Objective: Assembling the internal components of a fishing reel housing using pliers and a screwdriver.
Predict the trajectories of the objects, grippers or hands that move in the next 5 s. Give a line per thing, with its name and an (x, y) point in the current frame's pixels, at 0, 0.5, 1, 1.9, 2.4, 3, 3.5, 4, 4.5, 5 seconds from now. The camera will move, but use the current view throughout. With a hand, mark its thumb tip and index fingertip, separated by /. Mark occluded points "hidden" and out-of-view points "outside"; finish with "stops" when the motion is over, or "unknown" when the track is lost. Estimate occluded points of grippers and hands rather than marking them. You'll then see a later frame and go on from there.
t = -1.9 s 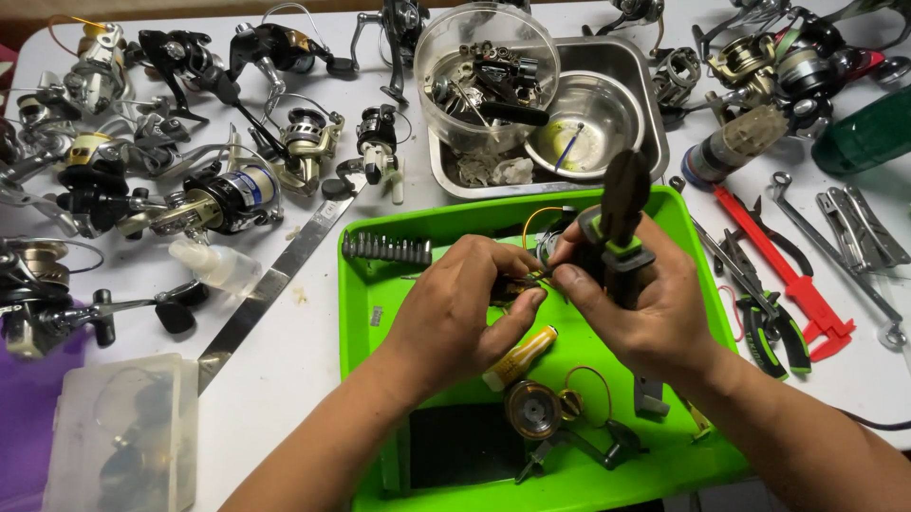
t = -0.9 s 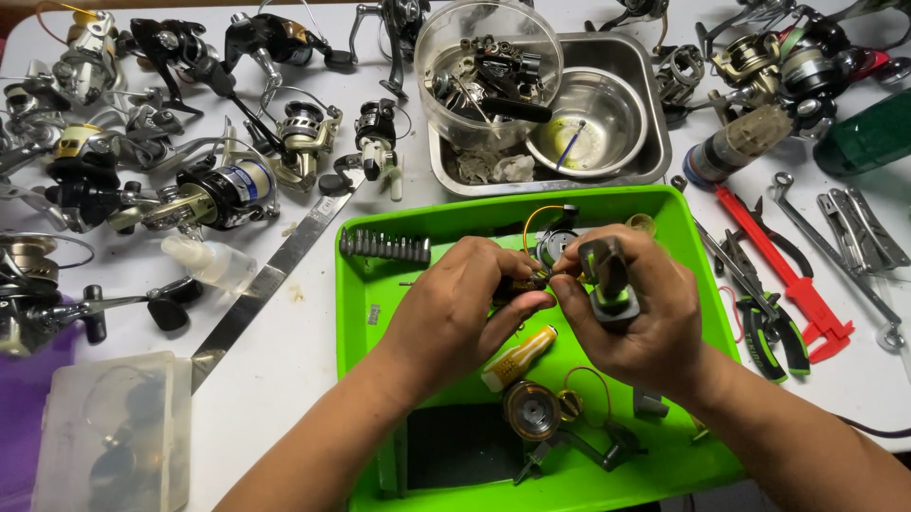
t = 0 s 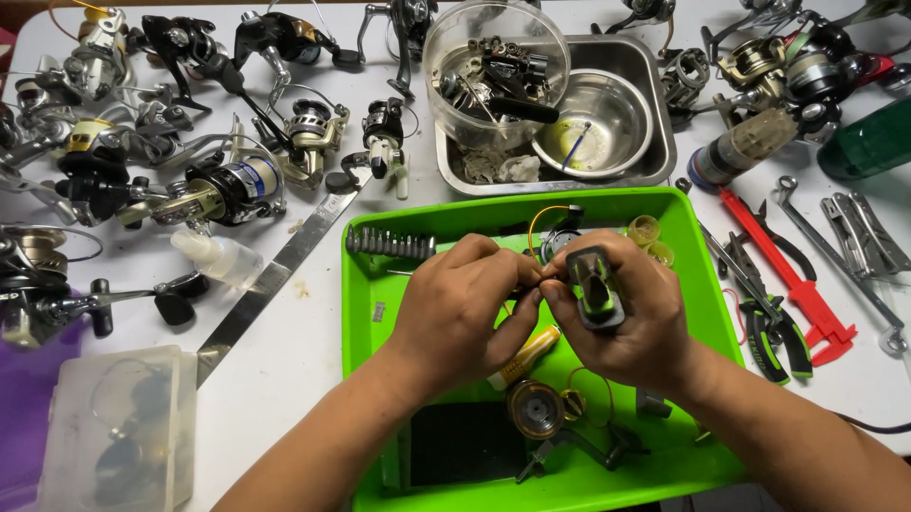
large green and black pliers: (595, 289) (676, 254) (602, 272) (586, 248) (614, 238) (611, 242) (593, 265) (594, 259) (651, 244) (610, 237)
dark fishing reel housing: (510, 289) (499, 278) (495, 279) (496, 280) (503, 278) (505, 279) (505, 283) (501, 285) (490, 267) (477, 265)
small black reel knob: hidden (533, 265) (528, 263) (531, 269) hidden hidden hidden hidden (519, 249) (507, 240)
left hand: (535, 292)/(528, 280) (521, 280)/(510, 277) (518, 276)/(507, 273) (517, 281)/(507, 274) (542, 288)/(519, 265) (542, 290)/(519, 266) (532, 281)/(523, 263) (527, 279)/(532, 262) (509, 259)/(507, 249) (500, 254)/(489, 254)
right hand: (551, 287)/(565, 267) (622, 281)/(638, 235) (579, 312)/(588, 270) (543, 275)/(548, 246) (562, 265)/(569, 233) (560, 269)/(569, 237) (546, 276)/(561, 249) (546, 280)/(558, 239) (597, 278)/(612, 234) (569, 273)/(575, 230)

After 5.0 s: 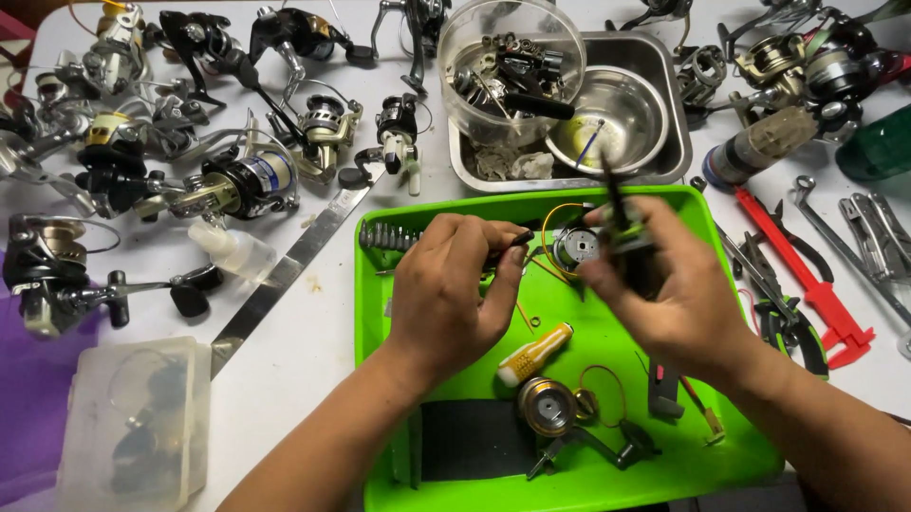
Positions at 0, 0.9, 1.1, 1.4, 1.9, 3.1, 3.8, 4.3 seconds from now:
large green and black pliers: (626, 235) (629, 229) (621, 235) (611, 242) (598, 266) (585, 276) (579, 280) (645, 212)
dark fishing reel housing: (492, 262) (517, 271) (518, 272) (517, 273) (518, 280) (505, 265) stops
small black reel knob: (522, 238) hidden hidden hidden hidden hidden hidden (530, 255)
left hand: (515, 251)/(504, 251) (553, 281)/(522, 259) (552, 280)/(520, 259) (550, 278)/(522, 256) (542, 276)/(533, 266) (519, 263)/(516, 249) (515, 272)/(502, 267) (519, 266)/(508, 264)
right hand: (584, 271)/(591, 228) (572, 260)/(584, 225) (568, 262)/(576, 228) (560, 265)/(568, 231) (551, 271)/(567, 243) (563, 313)/(564, 254) (562, 318)/(560, 246) (594, 259)/(603, 211)

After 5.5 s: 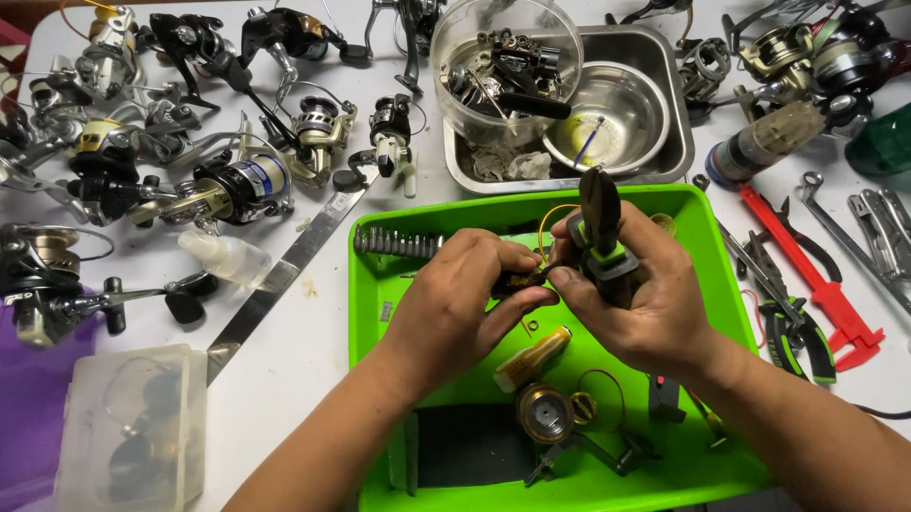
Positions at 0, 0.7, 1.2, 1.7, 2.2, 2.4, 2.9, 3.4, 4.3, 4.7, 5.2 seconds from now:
large green and black pliers: (605, 245) (591, 267) (659, 232) (722, 190) (695, 204) (626, 248) (639, 218) (603, 230) (641, 220) (640, 243) (618, 274)
dark fishing reel housing: (512, 282) (514, 288) (504, 273) (500, 268) (495, 266) (496, 268) (503, 269) (511, 284) (521, 283) stops
small black reel knob: hidden hidden (532, 263) (526, 254) (518, 251) (519, 255) (538, 251) (540, 266) (558, 278) (557, 281) (551, 275)
left hand: (548, 298)/(525, 265) (536, 288)/(530, 272) (520, 277)/(519, 267) (514, 267)/(505, 262) (510, 266)/(498, 264) (510, 267)/(498, 265) (516, 268)/(506, 266) (544, 293)/(521, 273) (555, 310)/(535, 270) (555, 309)/(540, 272) (548, 297)/(533, 273)
right hand: (560, 272)/(562, 235) (552, 282)/(557, 248) (613, 266)/(618, 217) (670, 224)/(673, 189) (645, 240)/(645, 204) (595, 282)/(589, 240) (583, 272)/(592, 220) (551, 264)/(559, 233) (578, 271)/(585, 229) (573, 277)/(581, 239) (564, 285)/(575, 250)

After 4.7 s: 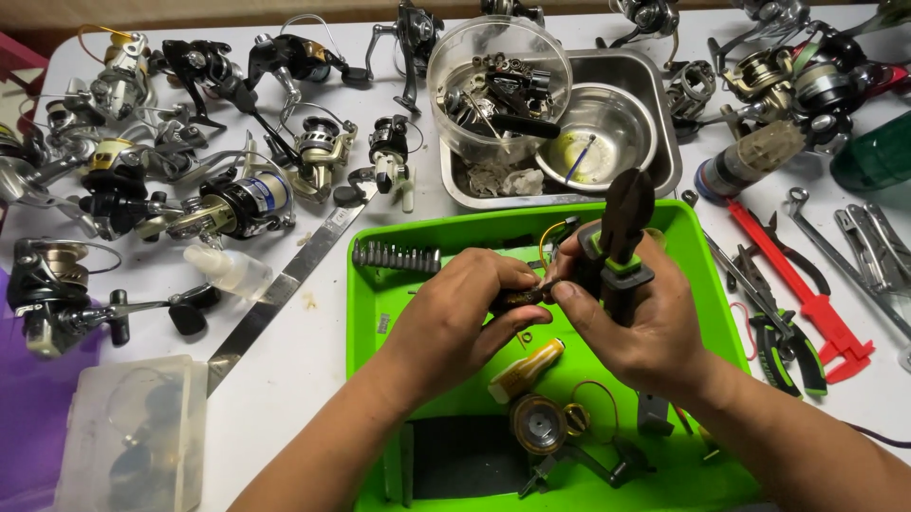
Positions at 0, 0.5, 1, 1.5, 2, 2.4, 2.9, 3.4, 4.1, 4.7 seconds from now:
large green and black pliers: (621, 256) (602, 285) (581, 299) (677, 270) (595, 297) (635, 247) (796, 213) (768, 282) (780, 287) (780, 287)
dark fishing reel housing: (512, 299) (509, 300) (507, 302) (489, 293) (487, 291) (479, 287) (471, 275) (471, 280) (473, 296) (461, 326)
small black reel knob: (547, 293) (540, 286) (534, 280) (528, 273) (520, 273) (514, 272) (503, 263) (503, 259) (507, 265) (512, 345)
left hand: (545, 319)/(530, 284) (538, 308)/(523, 285) (529, 303)/(534, 284) (515, 285)/(508, 280) (510, 286)/(500, 284) (506, 280)/(493, 282) (494, 270)/(485, 268) (488, 265)/(477, 264) (499, 271)/(489, 273) (484, 346)/(483, 345)
right hand: (562, 288)/(569, 252) (553, 296)/(563, 263) (541, 300)/(555, 279) (621, 287)/(644, 231) (571, 325)/(586, 276) (586, 283)/(592, 234) (752, 239)/(789, 214) (738, 291)/(783, 277) (612, 348)/(588, 319) (688, 346)/(679, 319)

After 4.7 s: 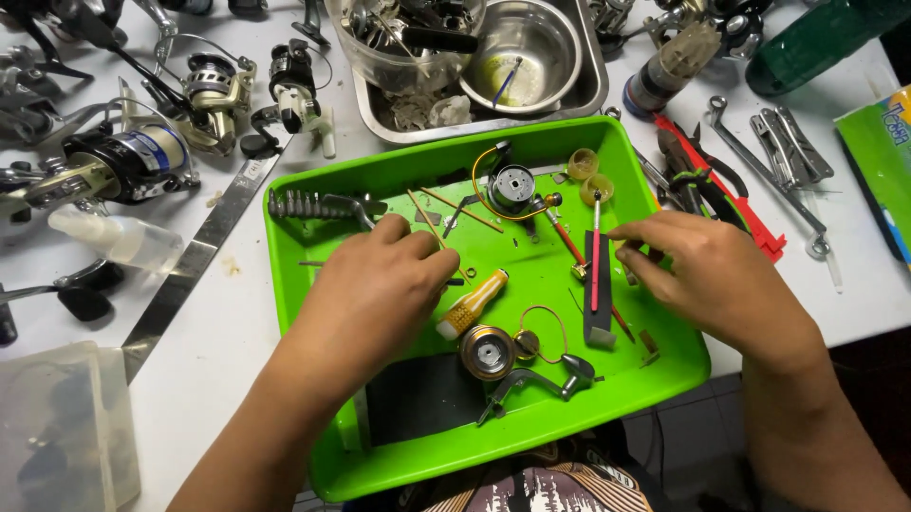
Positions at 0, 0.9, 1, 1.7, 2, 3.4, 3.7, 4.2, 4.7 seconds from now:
yellow and white screwdriver handle: (473, 304) (489, 292) (491, 293) (451, 218) (443, 215) (444, 215) (462, 210) (667, 171) (615, 229)
orange screwdriver shaft: hidden (657, 191) (657, 191) (724, 114) (594, 192) (506, 198) (548, 152) (672, 34) (582, 150)
left hand: (426, 286)/(424, 285) (489, 329)/(451, 312) (489, 327)/(454, 314) (440, 241)/(448, 225) (432, 234)/(444, 213) (436, 233)/(441, 219) (453, 237)/(462, 217) (419, 340)/(410, 258) (411, 302)/(423, 252)
right hand: (623, 259)/(613, 234) (731, 205)/(736, 194) (676, 211)/(682, 196) (709, 154)/(714, 149) (627, 188)/(624, 181) (517, 208)/(517, 190) (484, 229)/(456, 197) (674, 152)/(634, 134) (601, 222)/(570, 178)

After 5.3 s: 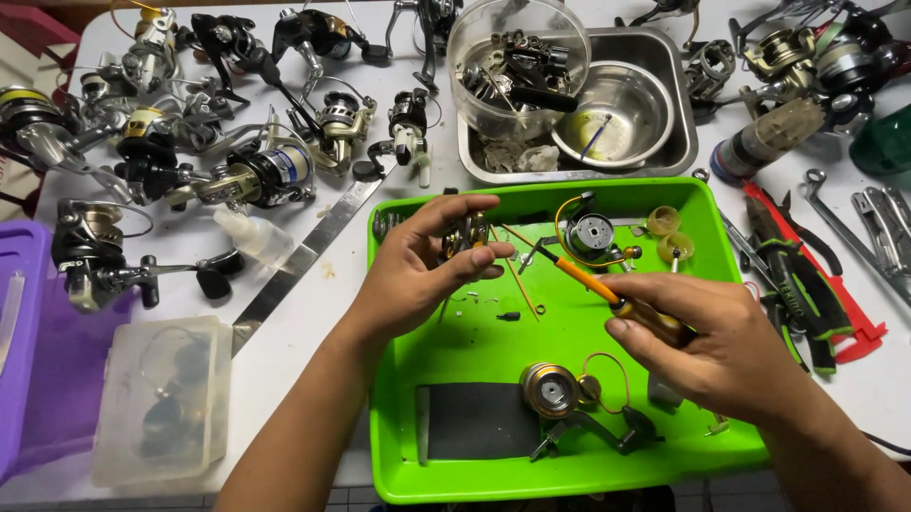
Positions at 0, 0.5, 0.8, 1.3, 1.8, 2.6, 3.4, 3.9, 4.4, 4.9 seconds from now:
dark fishing reel housing: (464, 238) (458, 251) (457, 250) (460, 251) (464, 254) (475, 261) stops
yellow and white screwdriver handle: (655, 321) (620, 308) (612, 312) (609, 311) (610, 310) (614, 316) (604, 313) (608, 318) stops
orange screwdriver shaft: (581, 276) (542, 261) (529, 269) (528, 274) (529, 277) (534, 285) (529, 281) (531, 286) stops
left hand: (489, 255)/(496, 206) (506, 266)/(498, 232) (503, 265)/(495, 228) (506, 273)/(497, 225) (506, 274)/(497, 231) (512, 279)/(503, 245) stops
right hand: (617, 332)/(602, 288) (584, 321)/(561, 257) (578, 327)/(550, 277) (584, 327)/(552, 282) (583, 327)/(549, 282) (584, 324)/(551, 288) (568, 322)/(543, 285) (578, 322)/(548, 289) stops

